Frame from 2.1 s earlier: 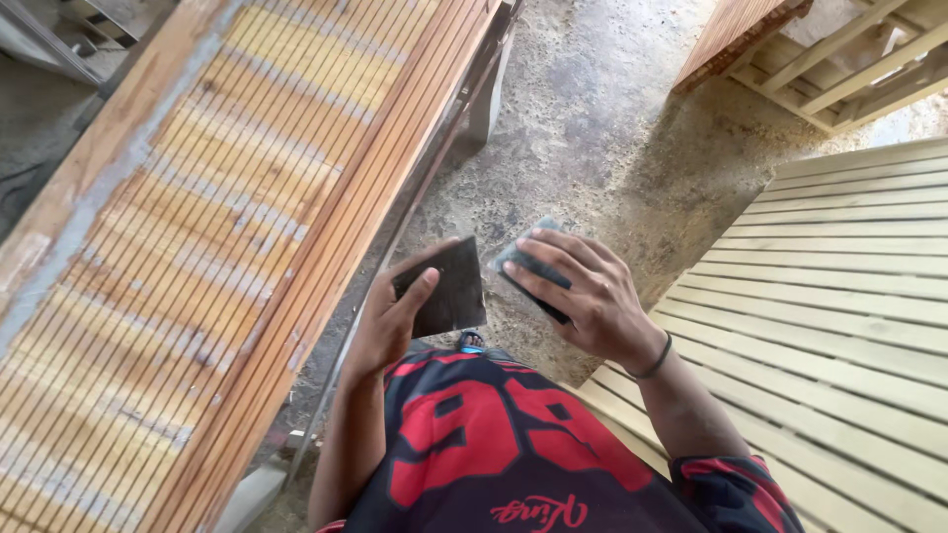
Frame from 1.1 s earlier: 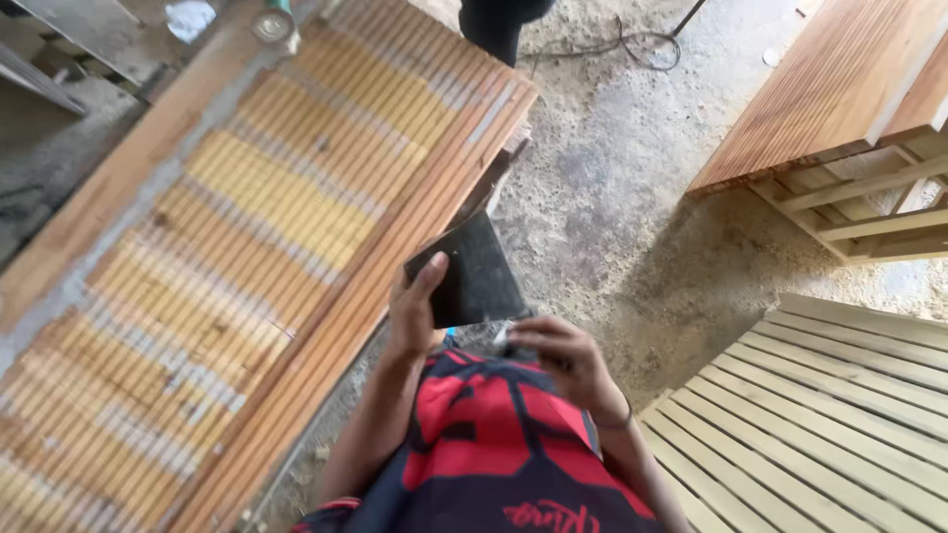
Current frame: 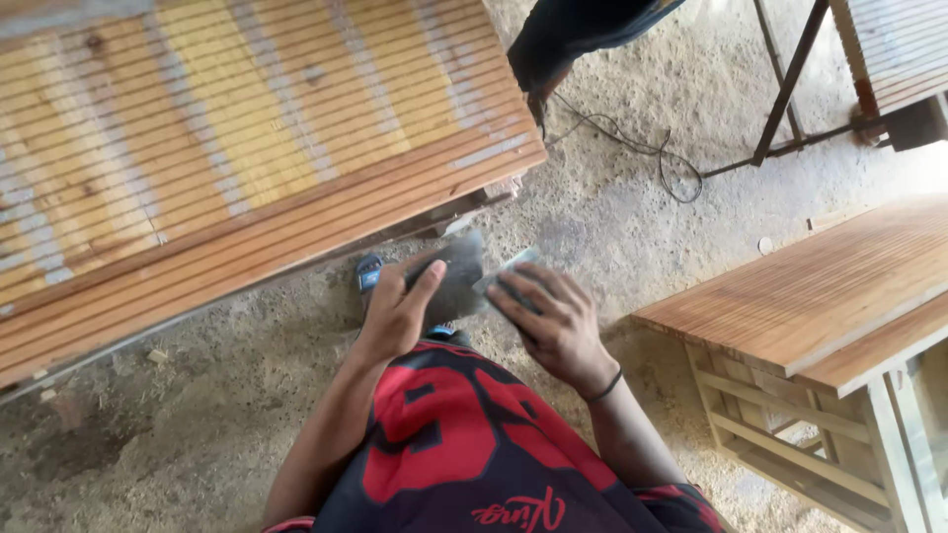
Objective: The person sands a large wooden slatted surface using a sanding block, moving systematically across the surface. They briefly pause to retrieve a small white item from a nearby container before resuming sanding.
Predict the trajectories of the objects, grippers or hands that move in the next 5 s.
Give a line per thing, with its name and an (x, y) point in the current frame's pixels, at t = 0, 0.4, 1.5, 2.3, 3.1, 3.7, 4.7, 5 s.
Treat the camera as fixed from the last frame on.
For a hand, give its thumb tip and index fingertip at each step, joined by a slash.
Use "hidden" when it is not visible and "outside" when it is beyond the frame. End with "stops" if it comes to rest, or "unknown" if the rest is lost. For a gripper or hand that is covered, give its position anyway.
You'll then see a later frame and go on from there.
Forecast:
wide dark metal scraper: (449, 278) (315, 218) (304, 422) outside outside outside outside outside
small black-handled putty scraper: (511, 284) (466, 209) (468, 215) outside outside outside outside outside
left hand: (435, 269)/(448, 264) (280, 226)/(301, 221) (276, 443)/(286, 427) outside outside unknown
right hand: (515, 313)/(494, 292) (467, 215)/(455, 202) (476, 229)/(461, 219) outside outside outside outside outside

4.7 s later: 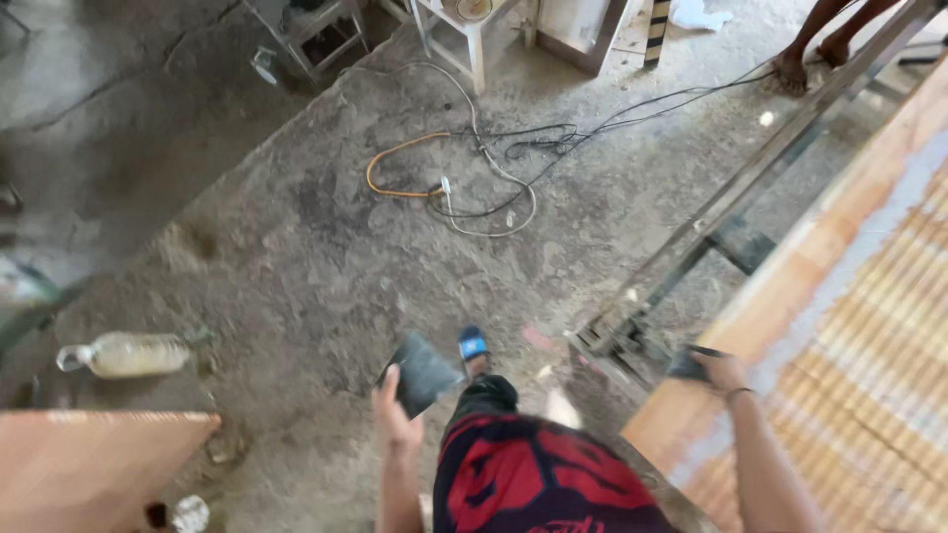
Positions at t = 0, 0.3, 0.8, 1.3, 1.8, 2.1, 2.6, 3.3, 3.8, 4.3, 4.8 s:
wide dark metal scraper: (421, 375) (449, 215) (483, 13) outside outside outside outside outside outside outside outside
small black-handled putty scraper: (690, 364) (670, 284) (487, 0) outside hidden hidden hidden hidden hidden hidden hidden
left hand: (389, 369)/(396, 360) (435, 199)/(440, 202) (471, 2)/(475, 15) outside outside outside outside outside outside outside outside
right hand: (680, 339)/(693, 350) (653, 266)/(657, 268) outside outside outside outside outside outside outside outside outside

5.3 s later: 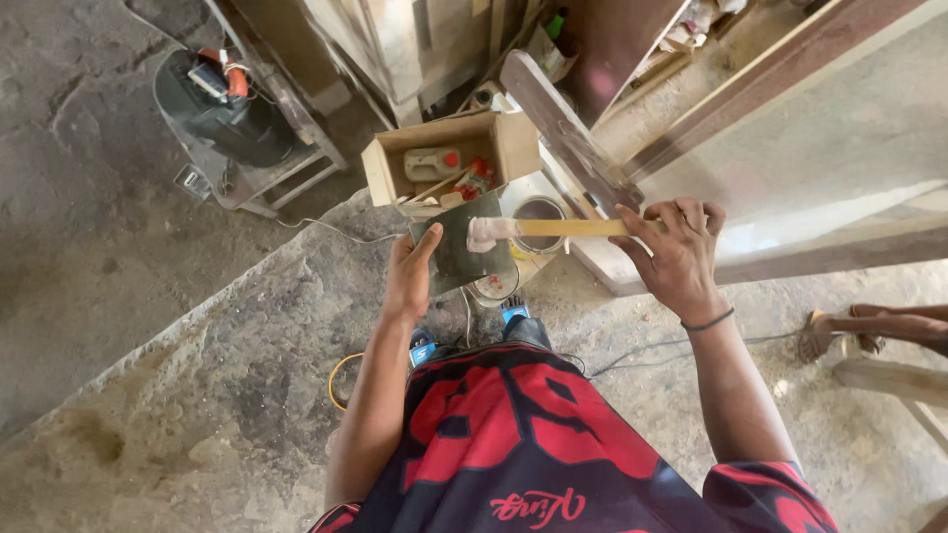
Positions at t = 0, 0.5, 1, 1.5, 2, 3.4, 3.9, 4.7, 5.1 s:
wide dark metal scraper: (465, 246) (431, 265) (437, 261) (446, 243) (471, 305) (410, 409) (455, 400) (459, 393) (456, 391)
small black-handled putty scraper: hidden hidden hidden hidden hidden (533, 312) (507, 288) stops
wooden stirring stick: (590, 228) (569, 221) (569, 210) (590, 210) (585, 209) (570, 208) stops
left hand: (436, 228)/(451, 225) (398, 251)/(418, 250) (405, 254)/(418, 274) (414, 256)/(419, 256) (450, 315)/(455, 302) (384, 426)/(374, 406) (417, 402)/(429, 388) (425, 392)/(438, 381) (422, 389)/(436, 375)
right hand: (612, 242)/(618, 213) (587, 241)/(569, 214) (594, 229)/(582, 204) (629, 216)/(632, 220) (514, 223)/(506, 209) (532, 312)/(525, 297) (513, 301)/(502, 284) (511, 297)/(500, 286) (510, 292)/(501, 284)

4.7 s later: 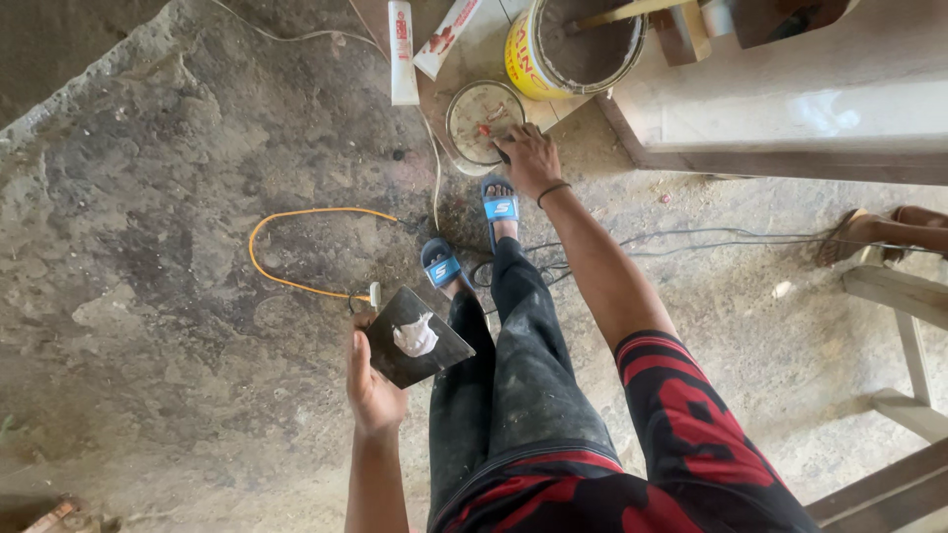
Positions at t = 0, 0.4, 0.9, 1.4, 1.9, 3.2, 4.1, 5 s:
wide dark metal scraper: (413, 339) (407, 342) (394, 336) (380, 347) (616, 463) outside outside outside
small black-handled putty scraper: (499, 148) (501, 143) (496, 142) (514, 222) outside outside outside outside
left hand: (354, 337)/(378, 315) (345, 340)/(373, 310) (332, 333)/(365, 298) (306, 349)/(350, 310) (572, 459)/(590, 400) outside outside outside
right hand: (510, 165)/(495, 143) (510, 156)/(497, 140) (505, 160)/(488, 140) (531, 212)/(514, 197) outside outside outside outside

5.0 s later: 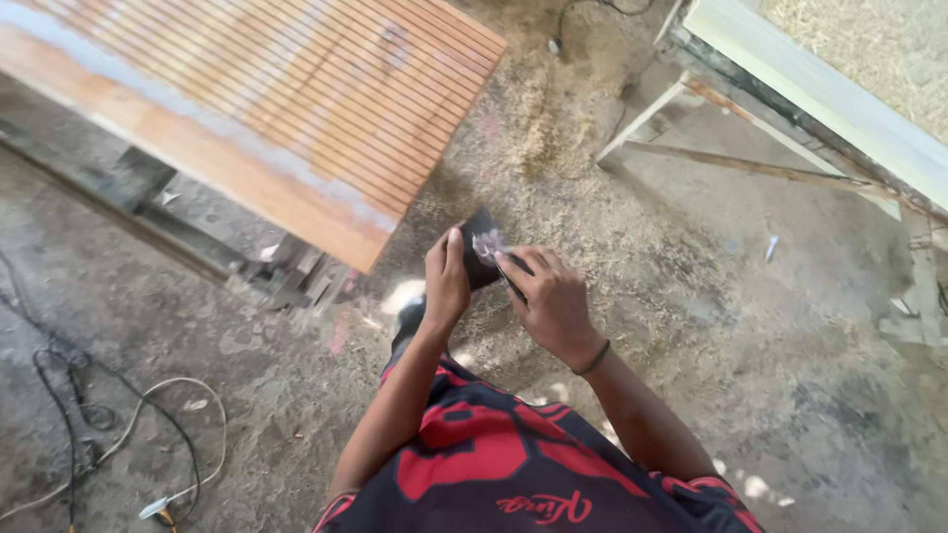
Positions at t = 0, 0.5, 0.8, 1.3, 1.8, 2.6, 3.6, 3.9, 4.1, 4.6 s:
wide dark metal scraper: (481, 249) (569, 41) outside outside outside outside outside outside outside outside
small black-handled putty scraper: (511, 269) (599, 17) outside outside outside outside outside outside outside outside
left hand: (455, 233)/(473, 240) (556, 20)/(560, 47) outside outside outside outside outside outside outside outside
right hand: (513, 291)/(501, 255) (598, 40)/(592, 8) outside outside outside outside outside outside outside outside

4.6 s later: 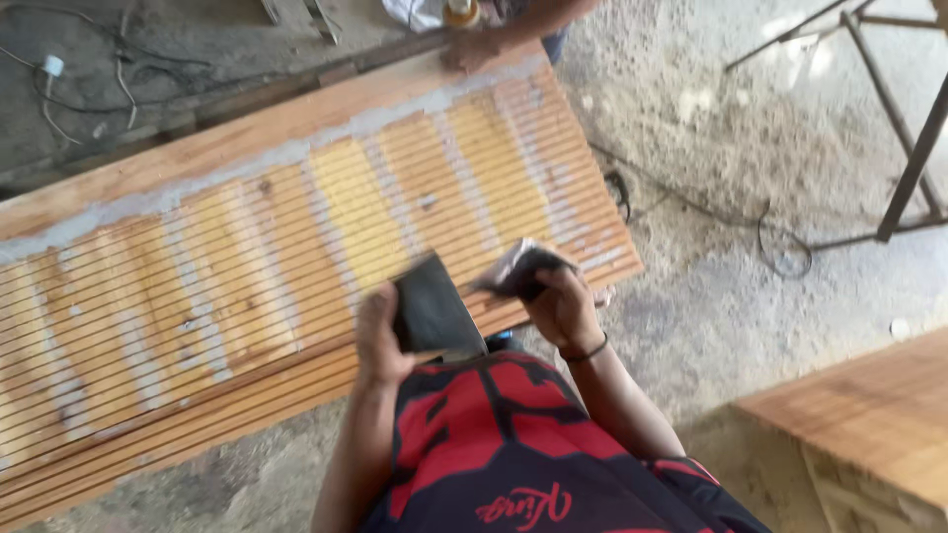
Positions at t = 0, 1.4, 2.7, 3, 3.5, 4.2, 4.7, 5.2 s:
wide dark metal scraper: (434, 309) (361, 314) (439, 285) (425, 282) (422, 271) (429, 273) (434, 275) (410, 286)
small black-handled putty scraper: (521, 271) (424, 303) (482, 276) (468, 270) (467, 270) (471, 285) (463, 293) (461, 296)
left hand: (376, 280)/(390, 261) (303, 306)/(338, 289) (410, 272)/(422, 298) (394, 269)/(417, 285) (394, 261)/(421, 269) (399, 265)/(428, 254) (392, 265)/(420, 256) (366, 272)/(397, 260)
right hand: (544, 274)/(515, 267) (444, 330)/(410, 306) (490, 311)/(445, 282) (481, 303)/(435, 274) (474, 306)/(437, 279) (472, 314)/(439, 289) (490, 305)/(449, 284) (482, 305)/(444, 290)

